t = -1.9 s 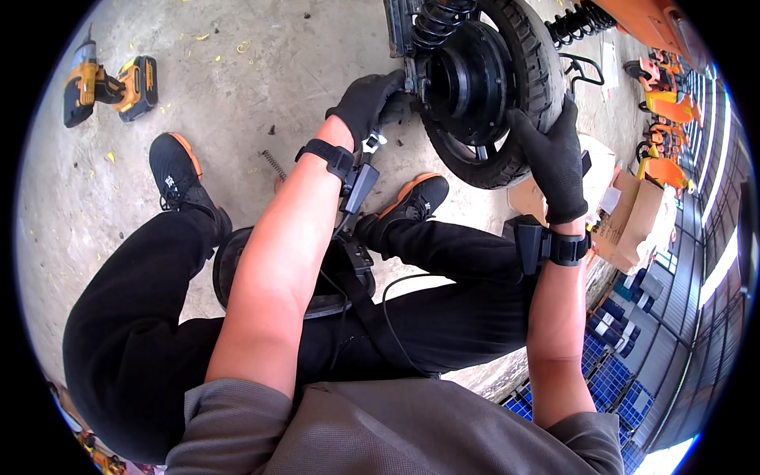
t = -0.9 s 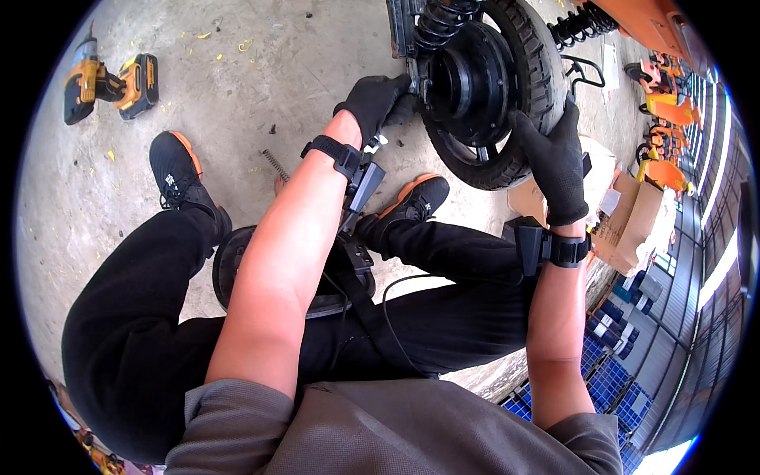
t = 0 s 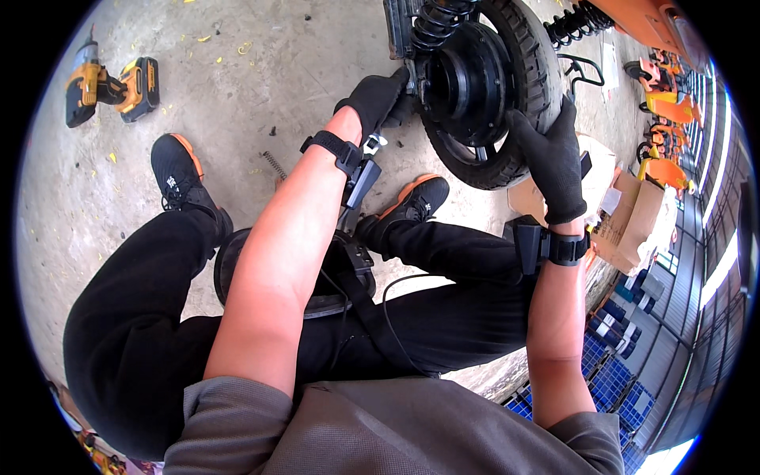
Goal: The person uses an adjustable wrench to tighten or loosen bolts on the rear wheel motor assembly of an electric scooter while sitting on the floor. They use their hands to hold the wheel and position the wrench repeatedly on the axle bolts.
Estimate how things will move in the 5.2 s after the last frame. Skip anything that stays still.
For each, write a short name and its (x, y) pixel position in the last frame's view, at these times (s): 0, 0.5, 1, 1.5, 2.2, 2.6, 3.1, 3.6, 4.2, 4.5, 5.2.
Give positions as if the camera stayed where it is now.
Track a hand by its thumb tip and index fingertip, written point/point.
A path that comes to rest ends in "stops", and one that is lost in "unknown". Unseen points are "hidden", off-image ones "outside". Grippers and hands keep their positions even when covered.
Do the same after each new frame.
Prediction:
left hand: (407, 73)/(410, 99) (407, 80)/(406, 101) (390, 77)/(398, 101) (362, 79)/(363, 99) (377, 60)/(374, 77) (376, 58)/(372, 75) (377, 57)/(373, 74) (376, 57)/(372, 73) (370, 62)/(366, 77) (366, 69)/(362, 81) (376, 75)/(378, 88)
right hand: (514, 115)/(542, 99) (511, 116)/(540, 98) (521, 119)/(553, 100) (449, 169)/(452, 162) (437, 178)/(443, 174) (426, 180)/(434, 176) (409, 185)/(419, 182) (377, 203)/(388, 199) (362, 197)/(374, 195) (356, 203)/(366, 201) (436, 254)/(433, 231)

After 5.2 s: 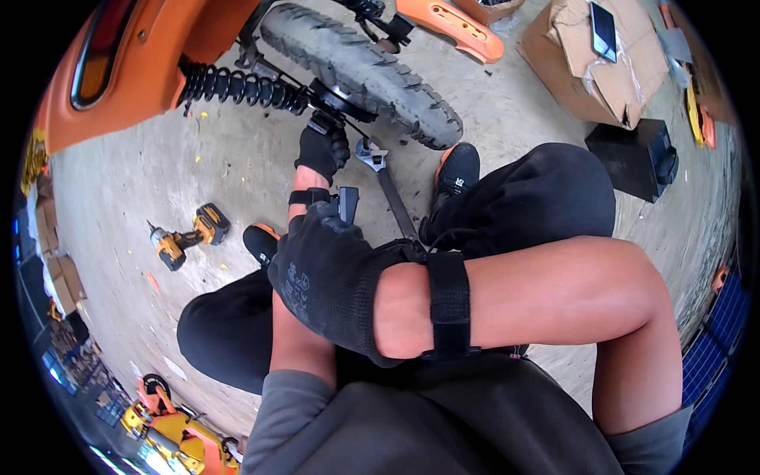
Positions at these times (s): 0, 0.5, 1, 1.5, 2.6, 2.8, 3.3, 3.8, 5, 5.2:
left hand: (328, 116)/(335, 124) (349, 120)/(354, 127) (332, 110)/(341, 119) (337, 107)/(347, 115) (345, 104)/(364, 113) (333, 112)/(343, 110) (356, 116)/(354, 109) (336, 111)/(348, 111) (367, 118)/(380, 115) (376, 107)/(378, 109)
right hand: (322, 266)/(323, 247) (336, 263)/(333, 250) (330, 276)/(332, 274) (332, 280)/(326, 267) (324, 266)/(300, 233) (324, 254)/(300, 226) (324, 71)/(297, 6) (322, 72)/(330, 7) (326, 73)/(340, 2) (323, 73)/(336, 3)

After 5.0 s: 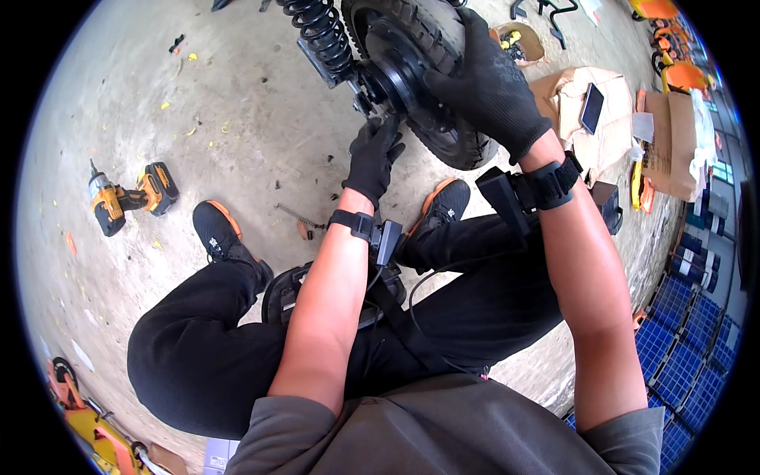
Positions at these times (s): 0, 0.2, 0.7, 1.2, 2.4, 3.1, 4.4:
left hand: (384, 119)/(390, 121) (399, 112)/(387, 114) (393, 108)/(395, 114) (400, 106)/(386, 117) (352, 102)/(364, 110) (352, 99)/(364, 113) (362, 111)/(360, 109)

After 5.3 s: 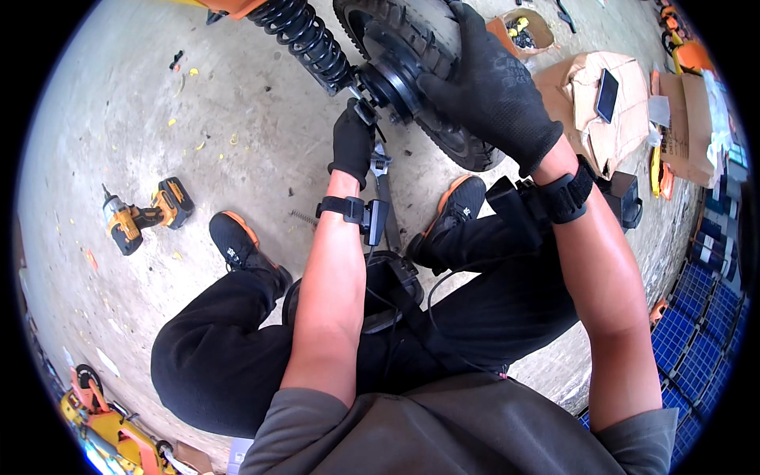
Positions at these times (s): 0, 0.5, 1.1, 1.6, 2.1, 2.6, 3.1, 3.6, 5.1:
large adjustable wrench: (384, 195) (384, 195) (384, 195) (384, 195) (384, 195) (384, 195) (384, 195) (384, 195) (407, 181)
left hand: (361, 103)/(371, 111) (361, 107)/(366, 105) (370, 96)/(371, 83) (377, 101)/(379, 80) (396, 105)/(397, 100) (393, 104)/(402, 98) (374, 113)/(382, 101) (380, 112)/(378, 95) (426, 189)/(423, 188)
right hand: (426, 63)/(455, 13) (425, 75)/(453, 5) (445, 68)/(464, 10) (443, 70)/(464, 9) (439, 72)/(456, 12) (442, 70)/(457, 16) (438, 73)/(449, 11) (440, 74)/(453, 15) (428, 72)/(425, 21)

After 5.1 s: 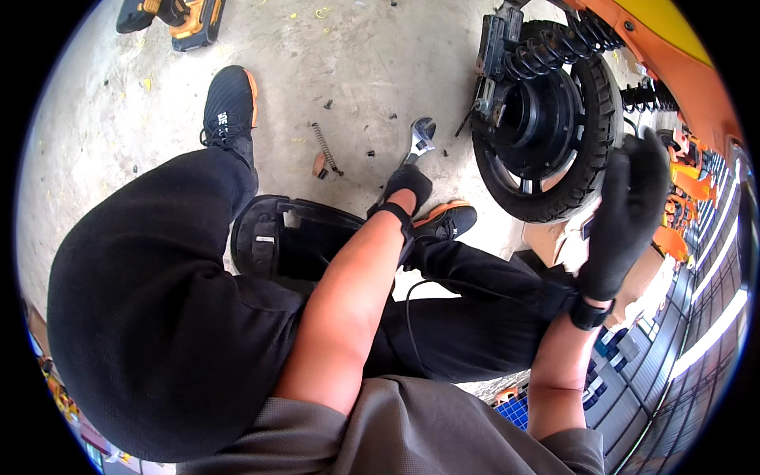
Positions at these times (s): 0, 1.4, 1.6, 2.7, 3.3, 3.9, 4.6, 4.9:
large adjustable wrench: (407, 167) (416, 159) (437, 161) (491, 205) (497, 175) (470, 181) (481, 195) (476, 189)
left hand: (420, 186)/(415, 182) (408, 149)/(408, 159) (431, 144)/(432, 154) (498, 121)/(503, 139) (493, 98)/(509, 118) (471, 130)/(488, 148) (481, 153)/(489, 169) (472, 147)/(482, 163)
right hand: (599, 152)/(626, 129) (398, 195)/(417, 186) (419, 204)/(424, 196) (507, 238)/(498, 216) (552, 208)/(547, 167) (460, 235)/(461, 228) (469, 257)/(469, 255) (463, 255)/(465, 244)

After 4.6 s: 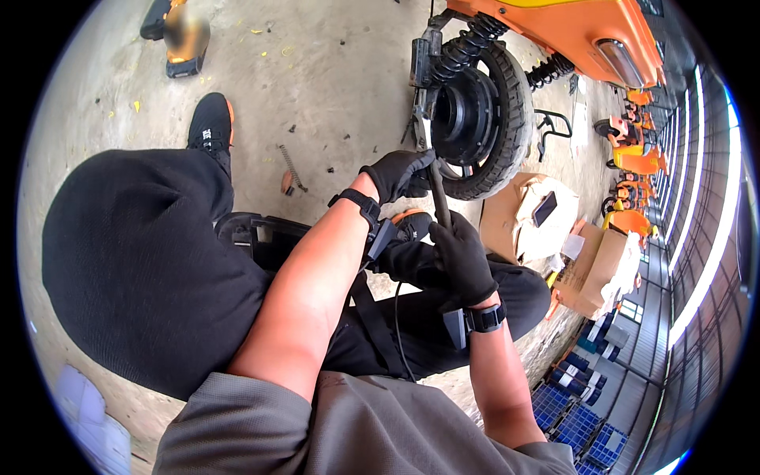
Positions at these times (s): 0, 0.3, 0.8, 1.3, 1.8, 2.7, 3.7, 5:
large adjustable wrench: (433, 172) (427, 172) (420, 178) (418, 170) (431, 169) (450, 139) (459, 110) (458, 137)
left hand: (430, 150)/(438, 165) (421, 146)/(432, 160) (414, 145)/(412, 158) (411, 144)/(421, 160) (425, 143)/(435, 161) (431, 111)/(447, 126) (401, 104)/(425, 113) (411, 115)/(428, 123)
right hand: (433, 225)/(432, 227) (428, 228)/(428, 222) (428, 222)/(425, 225) (421, 218)/(426, 219) (436, 218)/(437, 212) (467, 157)/(463, 146) (511, 102)/(510, 94) (497, 161)/(500, 144)

